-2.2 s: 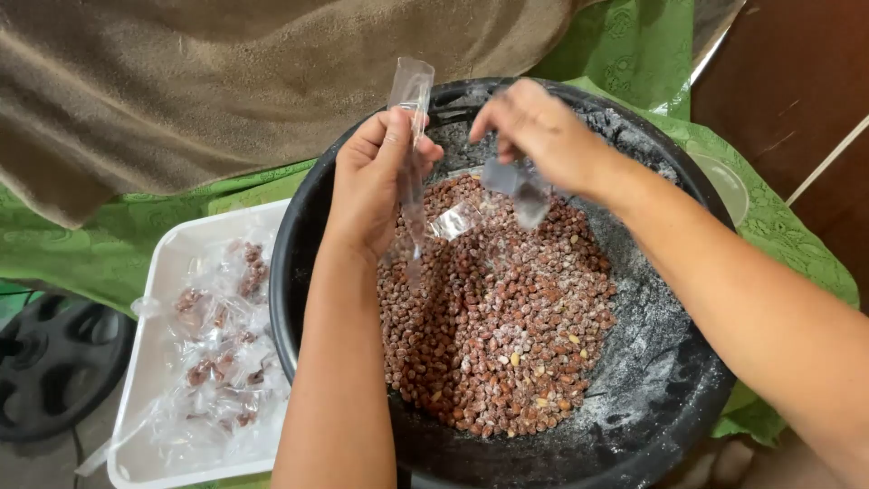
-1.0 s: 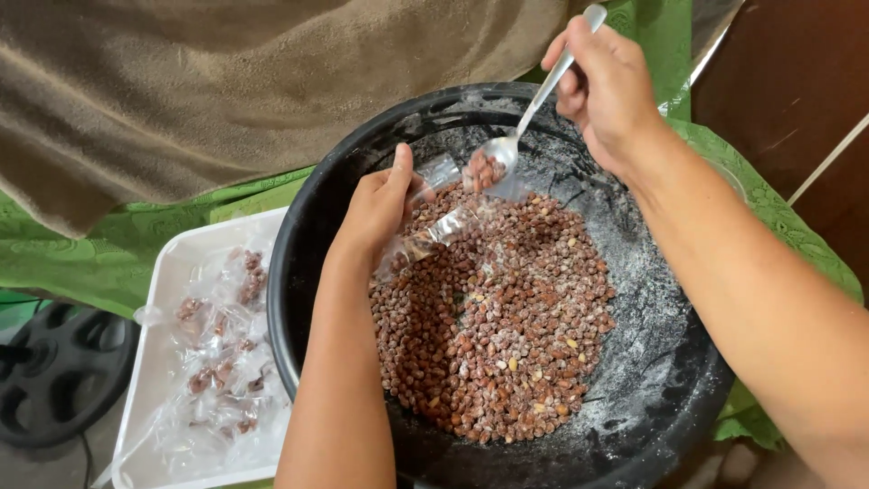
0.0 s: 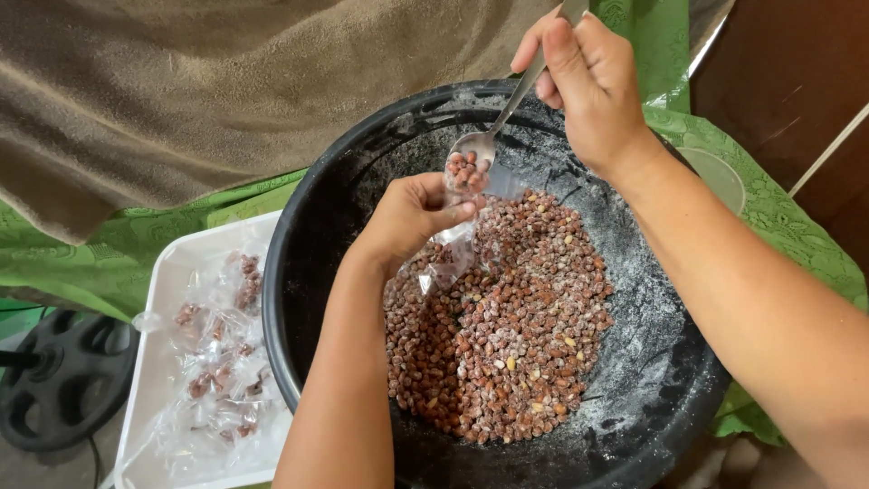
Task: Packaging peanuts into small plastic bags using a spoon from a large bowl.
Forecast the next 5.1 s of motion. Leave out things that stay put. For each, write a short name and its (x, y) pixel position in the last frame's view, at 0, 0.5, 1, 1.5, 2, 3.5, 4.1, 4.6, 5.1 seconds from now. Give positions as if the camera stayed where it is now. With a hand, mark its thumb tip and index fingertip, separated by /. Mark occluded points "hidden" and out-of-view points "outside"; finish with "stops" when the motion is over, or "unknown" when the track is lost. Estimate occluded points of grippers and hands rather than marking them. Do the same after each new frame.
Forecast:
metal spoon: (502, 117) (509, 84) (510, 103) (512, 123) (549, 99) (505, 244) stops
small clear plastic bag: (455, 217) (452, 215) (450, 203) (462, 178) (490, 171) (450, 186) (434, 169) (435, 167) (456, 143)
left hand: (478, 215)/(480, 204) (470, 193)/(474, 160) (467, 173)/(463, 150) (493, 197)/(492, 150) (501, 224)/(511, 217) (463, 197)/(454, 204) (426, 141)/(432, 141) (445, 160)/(443, 140) (458, 149)/(464, 158)
right hand: (557, 31)/(518, 69) (604, 26)/(552, 45) (455, 174)/(449, 146) (471, 114)/(466, 107) (504, 78)/(504, 78) (457, 180)/(459, 171) (434, 190)/(442, 200) (437, 192)/(446, 164) (462, 137)/(476, 143)

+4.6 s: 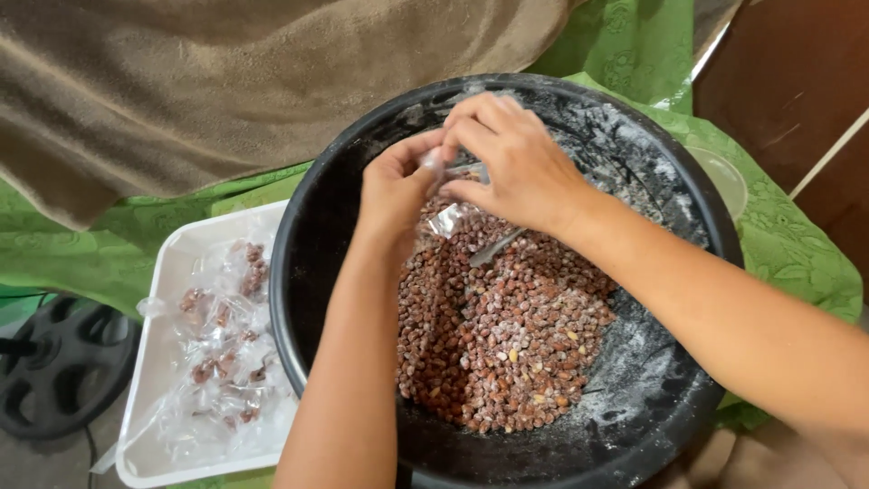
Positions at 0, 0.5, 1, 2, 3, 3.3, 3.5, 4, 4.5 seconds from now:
small clear plastic bag: (441, 163) (462, 140) (219, 111) hidden hidden hidden hidden hidden hidden
small clear plastic bag: (447, 219) (447, 219) (447, 219) (435, 222) (426, 179) (431, 182) (448, 166) (495, 172) (485, 186)
left hand: (451, 156)/(450, 137) (464, 146)/(470, 155) (209, 106)/(206, 112) (378, 248)/(385, 254) (380, 189)/(383, 177) (359, 206)/(371, 197) (415, 237)/(412, 234) (447, 131)/(486, 141) (480, 162)/(475, 157)
right hand: (443, 188)/(453, 159) (469, 134)/(483, 140) (477, 253)/(467, 242) (483, 252)/(473, 238) (468, 170)/(472, 180) (489, 180)/(480, 168) (471, 132)/(475, 104) (468, 124)/(462, 115) (466, 122)/(457, 108)

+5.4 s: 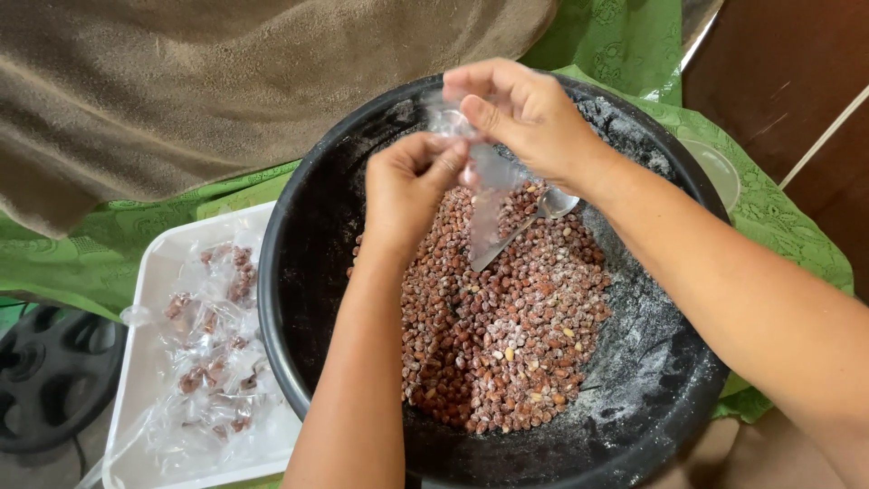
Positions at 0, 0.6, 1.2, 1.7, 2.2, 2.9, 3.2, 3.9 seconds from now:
metal spoon: (530, 223) (530, 223) (530, 223) (486, 260) (476, 173) (467, 184) (499, 125) (502, 119)
small clear plastic bag: (475, 177) (451, 188) (395, 191) (386, 197) (377, 211) (398, 201) (400, 214) (418, 214)
left hand: (467, 150)/(468, 157) (416, 109)/(429, 116) (332, 106)/(329, 95) (353, 116)/(335, 100) (368, 123)/(370, 119) (389, 144)/(398, 174) (398, 157)/(405, 191) (421, 154)/(424, 191)
right hand: (462, 109)/(447, 81) (432, 182)/(435, 186) (441, 248)/(442, 243) (506, 256)/(502, 260) (477, 123)/(485, 146) (486, 118)/(478, 134) (542, 40)/(527, 63) (542, 34)/(525, 63)

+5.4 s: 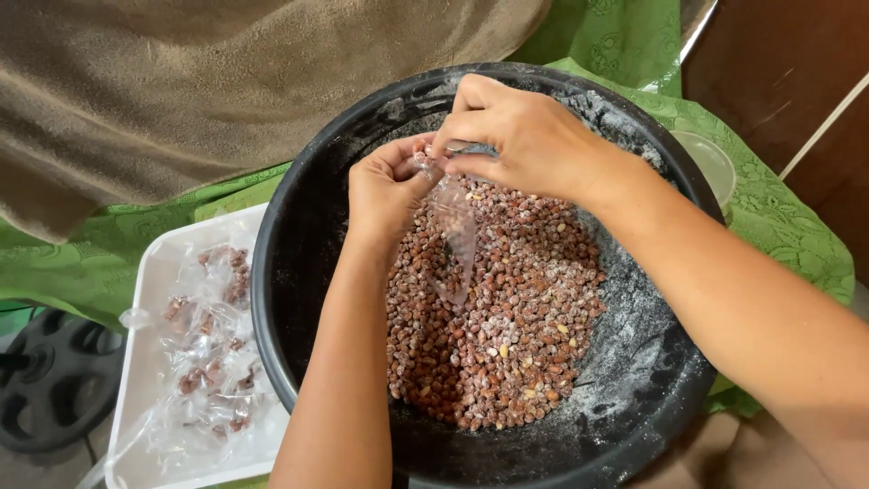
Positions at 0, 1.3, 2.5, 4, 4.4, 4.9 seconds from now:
metal spoon: (468, 147) (462, 202) (510, 103) (485, 93) (528, 97) (477, 118)
small clear plastic bag: (451, 224) (396, 163) (405, 217) (439, 206) (432, 194) (426, 176)
left hand: (449, 166)/(441, 138) (380, 123)/(392, 113) (403, 137)/(399, 185) (460, 184)/(462, 155) (449, 168)/(448, 141) (461, 168)/(455, 142)
right hand: (451, 170)/(436, 152) (445, 136)/(462, 174) (549, 13)/(540, 35) (567, 33)/(517, 52) (554, 31)/(508, 36) (434, 119)/(440, 118)

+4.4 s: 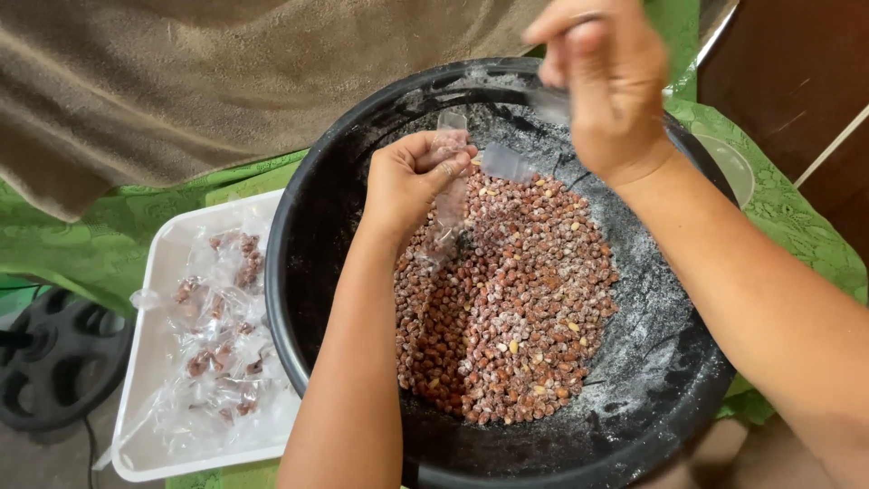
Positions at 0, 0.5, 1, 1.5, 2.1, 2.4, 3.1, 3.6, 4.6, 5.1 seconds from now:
metal spoon: (557, 95) (502, 114) (492, 167) (475, 283) (472, 216) (523, 112) (508, 93) (518, 158) (531, 242) (531, 242)
small clear plastic bag: (448, 190) (445, 171) (417, 157) (412, 157) (419, 178) (445, 208) (442, 211) (452, 196) (451, 154) (465, 164)
left hand: (466, 165)/(466, 138) (479, 165)/(474, 138) (447, 147)/(443, 126) (446, 147)/(438, 125) (445, 156)/(444, 173) (474, 208)/(454, 225) (477, 201)/(461, 218) (483, 165)/(481, 161) (450, 162)/(450, 177) (471, 185)/(457, 178)
right hand: (590, 29)/(539, 33) (458, 114)/(465, 113) (491, 92)/(492, 148) (447, 235)/(458, 262) (469, 119)/(462, 155) (561, 11)/(539, 56) (583, 28)/(533, 56) (464, 143)/(464, 140) (456, 207)/(448, 191) (490, 165)/(473, 156)

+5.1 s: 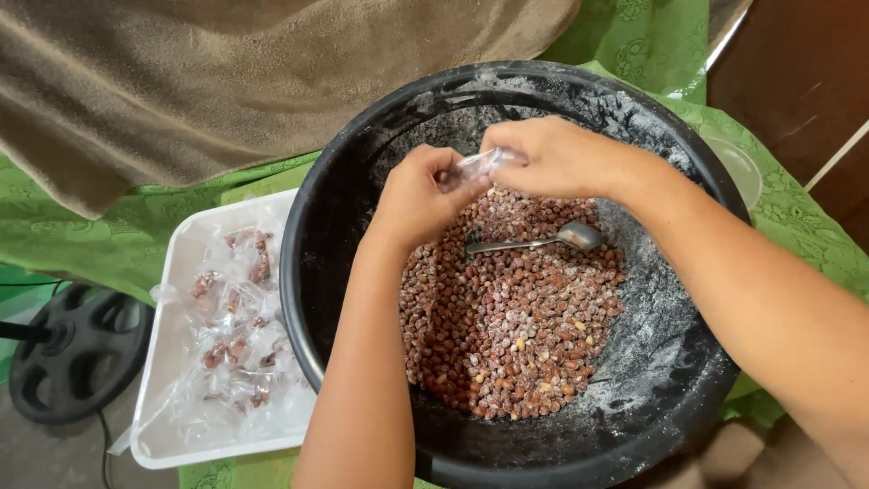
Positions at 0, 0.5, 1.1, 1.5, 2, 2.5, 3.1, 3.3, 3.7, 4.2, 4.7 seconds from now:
small clear plastic bag: (475, 166) (445, 140) (466, 148) (466, 128) (468, 142) (470, 142) (257, 110) (194, 208) hidden hidden hidden
small clear plastic bag: (512, 167) (512, 167) (512, 167) (512, 167) (512, 167) (512, 167) (512, 167) (512, 167) (512, 167) (516, 169) (496, 155)
left hand: (481, 186)/(467, 180) (431, 126)/(434, 127) (456, 146)/(446, 128) (455, 136)/(460, 133) (478, 140)/(481, 170) (471, 137)/(469, 153) (228, 103)/(236, 109) (174, 186)/(171, 211) (283, 212)/(273, 194) (489, 181)/(491, 172) (498, 143)/(495, 130)
right hand: (500, 167)/(483, 158) (450, 191)/(462, 222) (464, 154)/(466, 114) (462, 155)/(469, 153) (477, 136)/(486, 136) (473, 135)/(482, 137) (497, 133)/(498, 131) (624, 69)/(623, 70) (686, 193)/(676, 193) (709, 194)/(690, 184) (631, 118)/(642, 112)

